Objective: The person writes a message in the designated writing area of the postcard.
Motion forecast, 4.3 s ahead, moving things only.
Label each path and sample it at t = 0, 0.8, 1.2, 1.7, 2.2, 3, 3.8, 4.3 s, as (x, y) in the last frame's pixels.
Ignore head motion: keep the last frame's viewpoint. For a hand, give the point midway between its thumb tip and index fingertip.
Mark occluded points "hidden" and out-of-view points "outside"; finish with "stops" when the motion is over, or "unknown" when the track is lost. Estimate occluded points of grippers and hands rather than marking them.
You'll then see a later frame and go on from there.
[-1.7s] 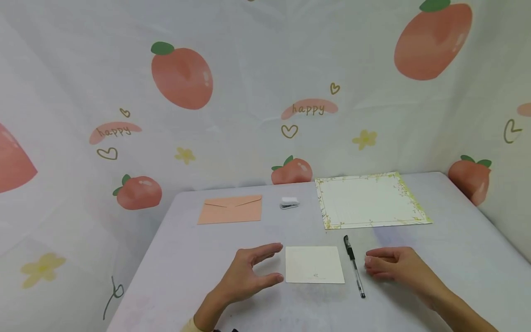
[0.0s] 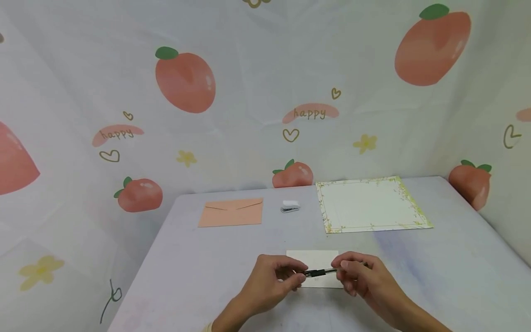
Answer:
black gel pen with clear barrel: (334, 270) (340, 289) (357, 279) (379, 267) (383, 258) (377, 243) (344, 232) (323, 244)
black pen cap: (309, 274) (304, 290) (284, 278) (261, 265) (253, 259) (243, 261) stops
left hand: (307, 280) (309, 298) unknown
right hand: (333, 269) (322, 294) unknown

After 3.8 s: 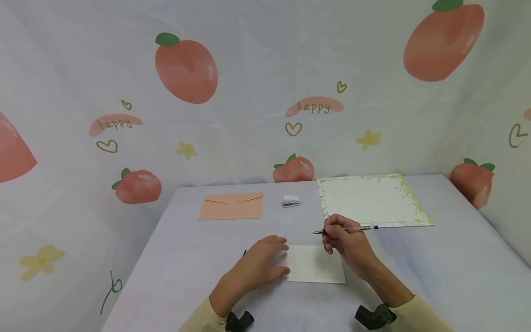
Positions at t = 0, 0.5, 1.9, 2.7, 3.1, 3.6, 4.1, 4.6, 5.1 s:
black gel pen with clear barrel: (346, 230) (324, 240) (315, 253) stops
right hand: (324, 231) (305, 243) (298, 257) stops

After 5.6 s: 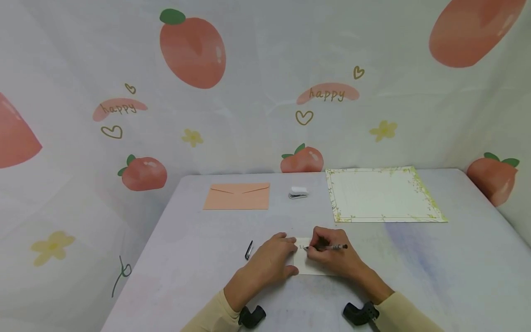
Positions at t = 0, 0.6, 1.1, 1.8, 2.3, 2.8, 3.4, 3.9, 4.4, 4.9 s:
black gel pen with clear barrel: (326, 247) (332, 243) (328, 245) (328, 245) (330, 247) (336, 243) (333, 245) stops

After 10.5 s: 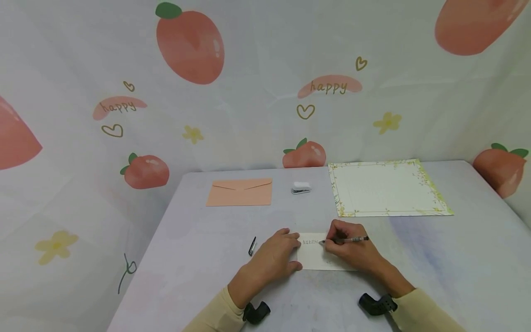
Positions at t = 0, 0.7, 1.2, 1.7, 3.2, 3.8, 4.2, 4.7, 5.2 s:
black gel pen with clear barrel: (344, 240) (334, 238) (329, 242) (328, 245) stops
right hand: (327, 245) (316, 241) (313, 246) (313, 250) stops

